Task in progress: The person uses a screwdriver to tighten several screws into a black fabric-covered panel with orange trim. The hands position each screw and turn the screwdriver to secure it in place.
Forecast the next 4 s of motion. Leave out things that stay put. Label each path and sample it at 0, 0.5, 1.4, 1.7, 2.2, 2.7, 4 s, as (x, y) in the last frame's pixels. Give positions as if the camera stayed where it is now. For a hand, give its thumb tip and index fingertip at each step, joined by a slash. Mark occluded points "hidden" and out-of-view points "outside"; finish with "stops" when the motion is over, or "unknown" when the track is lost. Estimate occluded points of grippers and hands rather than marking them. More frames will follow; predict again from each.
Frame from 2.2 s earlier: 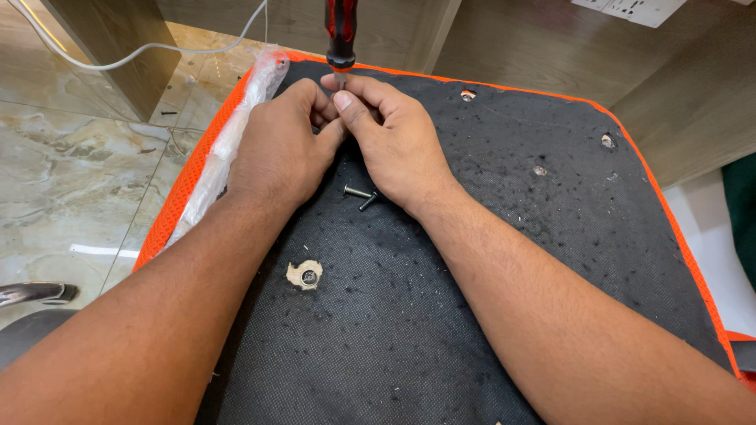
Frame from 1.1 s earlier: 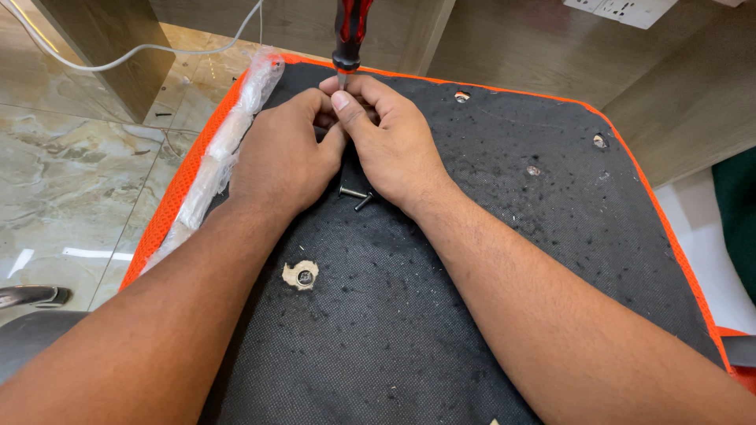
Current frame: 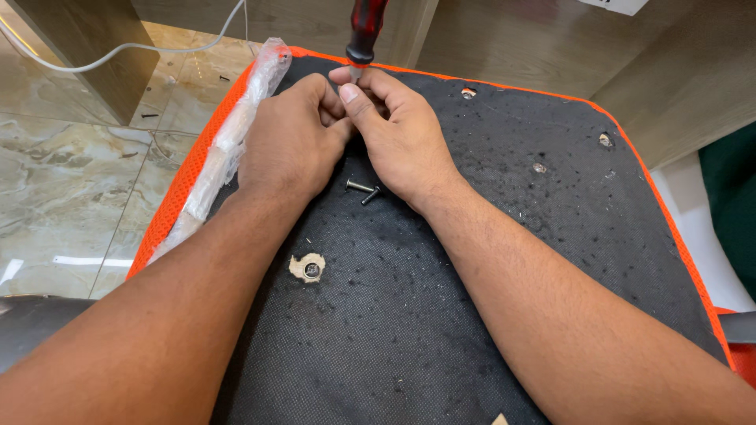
left hand: (355, 116)/(336, 121) (359, 113)/(340, 116) (355, 129)/(344, 129) (357, 122)/(340, 115) (353, 129)/(339, 119) stops

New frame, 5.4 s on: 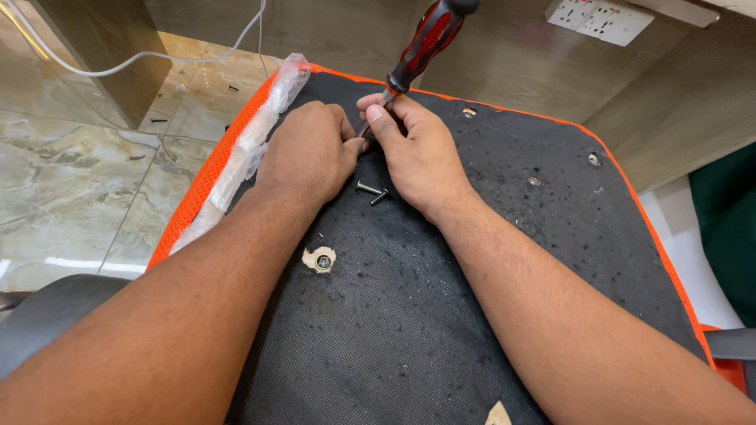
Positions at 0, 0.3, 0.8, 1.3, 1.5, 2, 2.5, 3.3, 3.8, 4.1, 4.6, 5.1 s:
red and black screwdriver: (404, 73) (417, 77) (425, 77) (421, 69) (422, 69) (411, 75) (409, 76) (369, 53) (364, 64) (365, 61) (362, 58) (368, 66)
left hand: (360, 149)/(344, 145) (356, 150)/(347, 145) (345, 146)/(333, 151) (345, 143)/(330, 147) (344, 143)/(326, 146) (339, 153)/(327, 147) (342, 147)/(327, 148) (352, 143)/(335, 142) (352, 143)/(341, 132) (355, 120)/(353, 99) (356, 122)/(344, 96) (356, 122)/(351, 117)
right hand: (374, 111)/(362, 107) (381, 107)/(370, 111) (385, 103)/(369, 107) (385, 102)/(373, 109) (385, 103)/(373, 109) (379, 110)/(368, 116) (380, 110)/(369, 114) (351, 101)/(351, 93) (351, 108)/(353, 98) (355, 104)/(349, 95) stops

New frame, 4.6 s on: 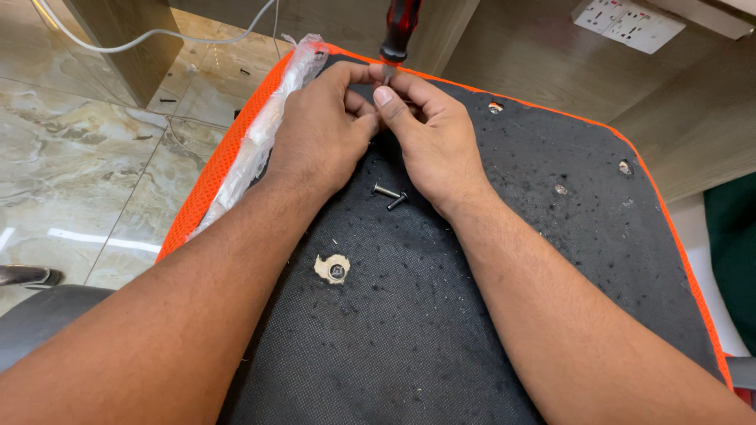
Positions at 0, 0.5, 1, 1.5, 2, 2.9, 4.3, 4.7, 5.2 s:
red and black screwdriver: (395, 45) (400, 54) (395, 48) (400, 47) (389, 44) (410, 57) (413, 59) (419, 65) (410, 60)
left hand: (380, 115)/(369, 86) (381, 115)/(375, 109) (383, 105)/(380, 95) (382, 110)/(381, 100) (379, 111)/(375, 100) (387, 114)/(377, 111) (385, 121)/(372, 123) (385, 129)/(370, 122) (383, 131)/(365, 125)
right hand: (380, 94)/(372, 74) (378, 94)/(373, 81) (381, 89)/(364, 72) (382, 90)/(366, 76) (380, 92)/(369, 77) (386, 90)/(375, 82) (382, 99)/(369, 87) (380, 100)/(368, 89) (377, 104)/(384, 102)

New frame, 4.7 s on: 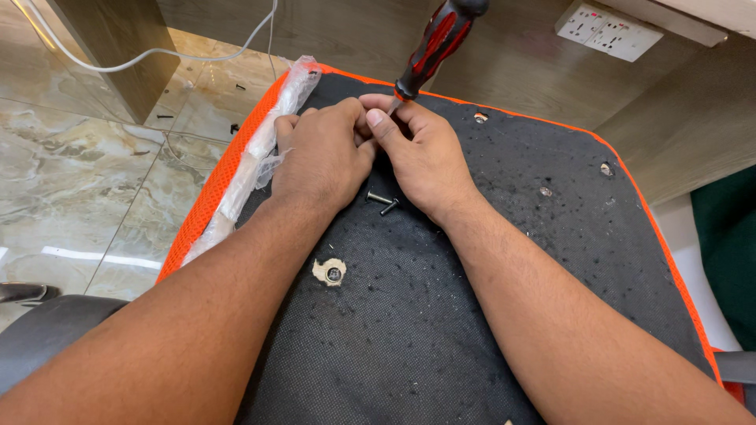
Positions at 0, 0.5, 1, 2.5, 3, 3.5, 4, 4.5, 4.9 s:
red and black screwdriver: (410, 80) (402, 76) (498, 53) (627, 97) (625, 106) (617, 99) (617, 93) (602, 95) (583, 92)
left hand: (379, 140)/(366, 134) (378, 142)/(361, 137) (389, 154)/(383, 135) (552, 176)/(536, 170) (551, 174)/(540, 171) (550, 170)/(533, 167) (542, 171)/(547, 159) (536, 171)/(538, 159) (535, 170)/(532, 159)
right hand: (374, 114)/(363, 103) (372, 117)/(378, 115) (452, 101)/(447, 93) (575, 141)/(579, 117) (573, 144)/(564, 133) (571, 136)/(573, 135) (570, 137)/(568, 129) (571, 142)/(561, 136) (556, 141)/(560, 134)

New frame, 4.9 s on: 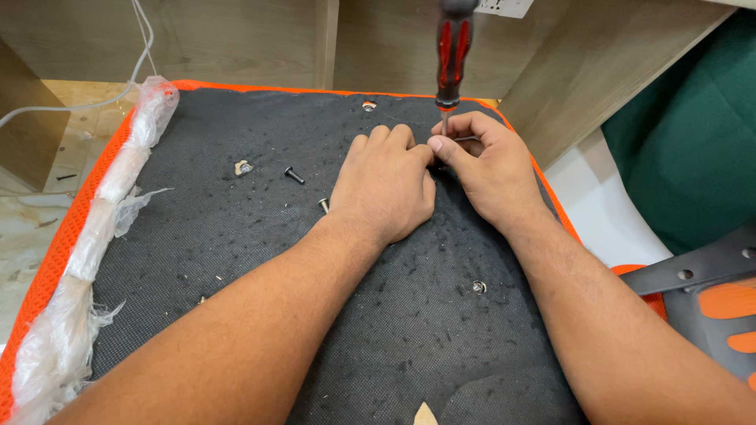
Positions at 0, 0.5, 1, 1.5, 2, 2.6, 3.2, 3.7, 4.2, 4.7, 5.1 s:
red and black screwdriver: (448, 93) (467, 88) (464, 75) (452, 71) (434, 73) (425, 75) (426, 88) (428, 85) (440, 79) (469, 77) (468, 77)
left hand: (425, 174)/(423, 164) (420, 175)/(418, 163) (400, 167)/(396, 155) (392, 163)/(390, 150) (390, 159)/(388, 152) (398, 161)/(386, 153) (393, 163)/(389, 153) (392, 166)/(380, 158) (401, 168)/(390, 160) (405, 169)/(396, 164) (409, 168)/(398, 161)
right hand: (437, 143)/(440, 135) (444, 134)/(435, 134) (432, 123)/(422, 120) (421, 121)/(418, 107) (407, 123)/(406, 104) (407, 122)/(401, 114) (404, 131)/(399, 123) (408, 130)/(403, 119) (415, 126)/(419, 113) (438, 123)/(442, 107) (438, 123)/(441, 108)

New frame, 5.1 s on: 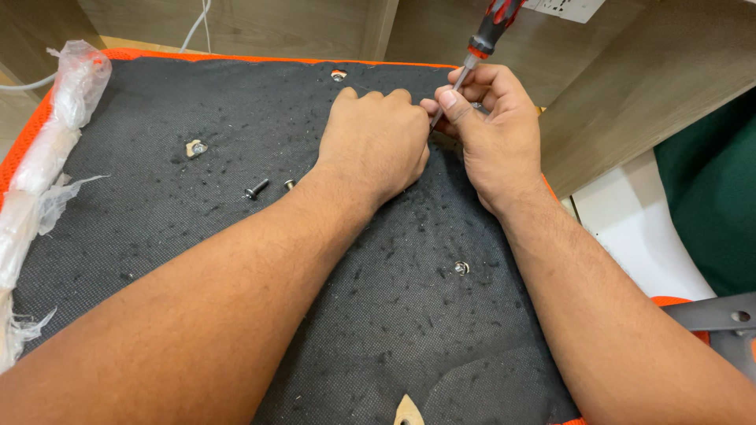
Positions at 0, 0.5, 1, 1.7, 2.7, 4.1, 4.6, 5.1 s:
red and black screwdriver: (484, 39) (483, 36) (476, 40) (470, 44) (482, 48) (472, 44) (457, 49) (450, 51)
silver screw: (289, 184) hidden hidden (282, 189) (425, 131) hidden hidden hidden
left hand: (415, 143)/(403, 136) (378, 118)/(366, 127) (367, 192)/(361, 138) (276, 199)/(256, 168) (423, 116)/(419, 107) (423, 143)/(412, 137) (418, 144)/(403, 137) (413, 141)/(398, 137)
right hand: (447, 93)/(453, 76) (445, 93)/(452, 77) (443, 96)/(448, 80) (441, 102)/(446, 88) (450, 99)/(455, 85) (438, 95)/(444, 82) (426, 95)/(433, 88) (420, 100)/(432, 92)

